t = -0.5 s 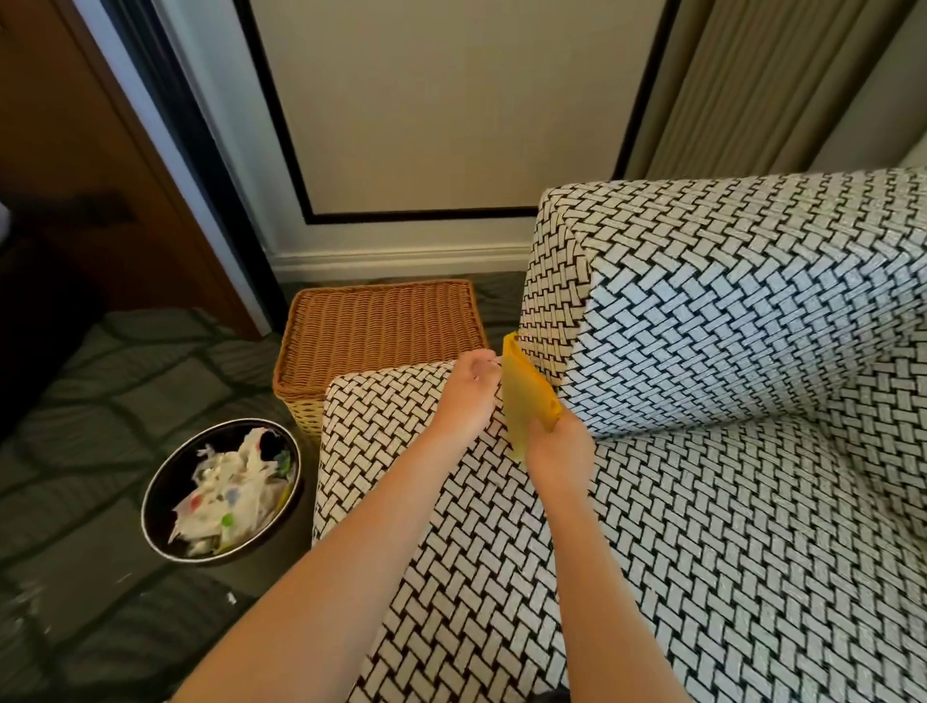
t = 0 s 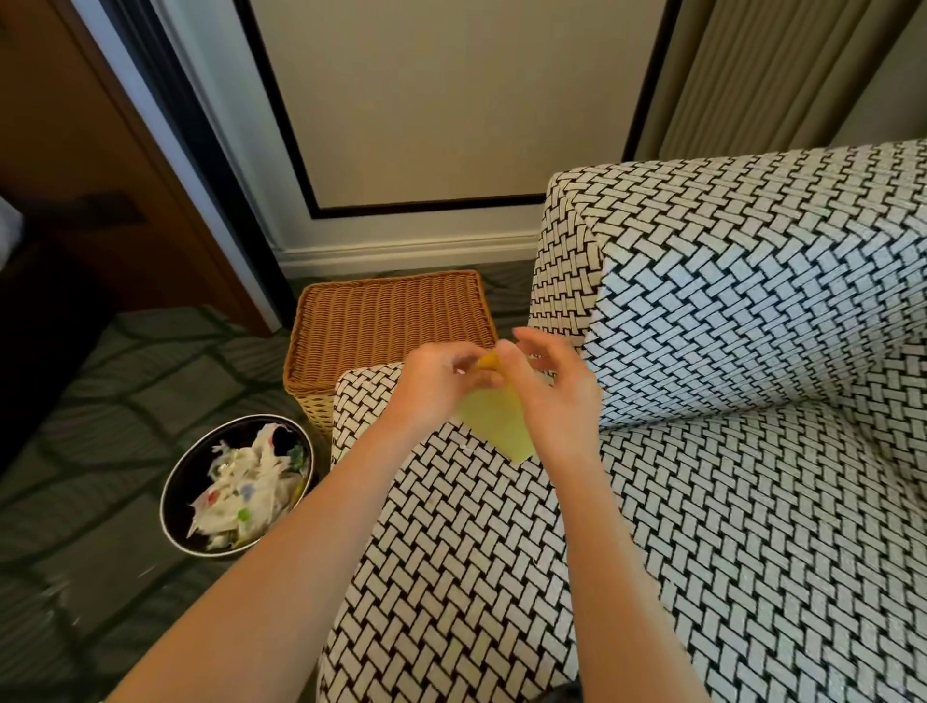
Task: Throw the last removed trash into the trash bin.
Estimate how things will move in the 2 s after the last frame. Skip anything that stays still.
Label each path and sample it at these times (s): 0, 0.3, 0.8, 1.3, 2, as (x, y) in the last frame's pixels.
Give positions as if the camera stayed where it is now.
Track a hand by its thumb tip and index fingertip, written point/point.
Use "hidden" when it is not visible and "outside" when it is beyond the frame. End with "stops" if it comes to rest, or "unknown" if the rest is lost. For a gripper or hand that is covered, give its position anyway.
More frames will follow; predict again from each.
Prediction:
yellow zip pouch: (497, 410) (498, 423) (473, 388) (398, 329) (407, 310)
left hand: (506, 371)/(510, 365) (498, 390)/(499, 380) (459, 357)/(452, 363) (376, 304)/(373, 310) (388, 321)/(381, 316)
right hand: (500, 343)/(507, 330) (478, 359)/(480, 362) (525, 363)/(533, 366) (417, 314)/(417, 309) (427, 313)/(426, 310)

